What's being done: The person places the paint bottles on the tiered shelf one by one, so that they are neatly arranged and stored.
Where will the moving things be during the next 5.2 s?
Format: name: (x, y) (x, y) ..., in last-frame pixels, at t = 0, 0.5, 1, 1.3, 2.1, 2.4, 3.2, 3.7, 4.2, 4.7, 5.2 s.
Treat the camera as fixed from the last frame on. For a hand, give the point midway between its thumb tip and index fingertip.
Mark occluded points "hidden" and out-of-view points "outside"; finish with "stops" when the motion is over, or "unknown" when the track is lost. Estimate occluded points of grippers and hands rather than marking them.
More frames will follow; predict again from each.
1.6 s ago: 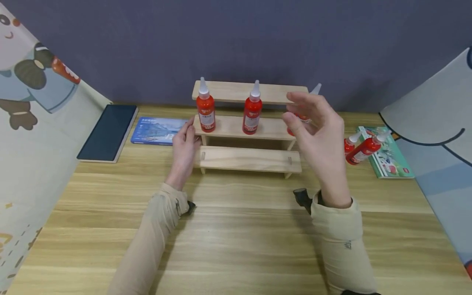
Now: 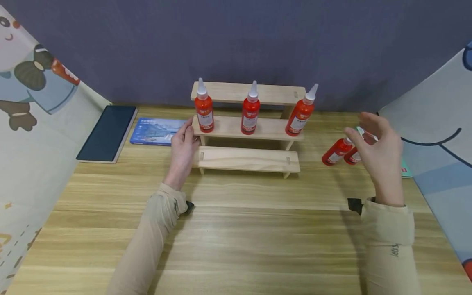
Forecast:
red paint bottle with white nozzle: (339, 151) (339, 151) (339, 151) (339, 151) (338, 151) (338, 151) (340, 148) (340, 143) (326, 145) (309, 149) (301, 150)
right hand: (358, 120) (356, 132) (348, 142) (346, 144) (347, 144) (347, 145) (350, 141) (351, 135) (335, 136) (317, 141) (309, 143)

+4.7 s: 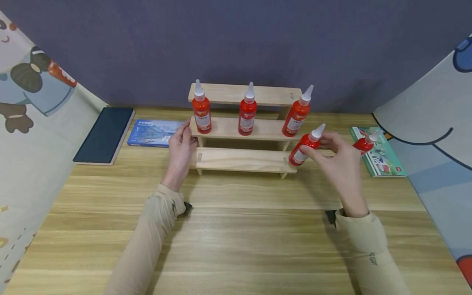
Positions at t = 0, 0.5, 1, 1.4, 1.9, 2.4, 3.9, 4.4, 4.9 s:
red paint bottle with white nozzle: (305, 149) (298, 151) stops
right hand: (313, 141) (305, 143) (301, 144) (301, 145) (300, 146) (307, 142) (388, 133) (376, 140) (368, 144)

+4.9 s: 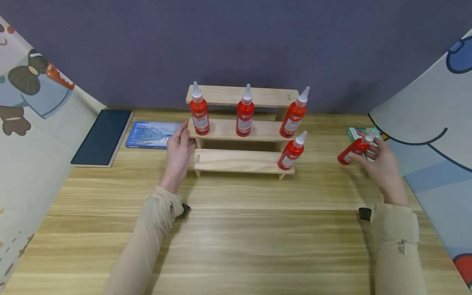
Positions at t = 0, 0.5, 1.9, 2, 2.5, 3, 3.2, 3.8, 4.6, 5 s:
red paint bottle with white nozzle: (355, 150) (355, 150) (355, 148) (356, 147) (358, 143) (360, 141) (359, 141) (353, 145) (325, 152) (309, 152)
right hand: (365, 144) (365, 144) (365, 143) (366, 142) (368, 138) (371, 134) (371, 134) (365, 137) (335, 144) (316, 145)

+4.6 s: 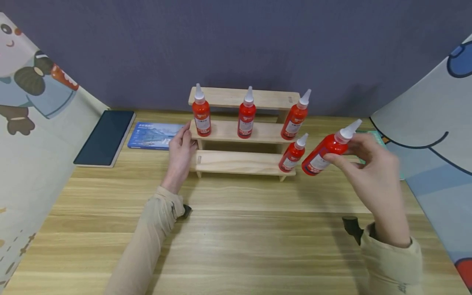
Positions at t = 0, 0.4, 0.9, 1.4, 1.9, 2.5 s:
red paint bottle with white nozzle: (326, 153) (310, 154) (290, 153) (278, 152) (265, 151) (254, 152)
right hand: (336, 147) (316, 147) (296, 146) (283, 146) (270, 145) (257, 147)

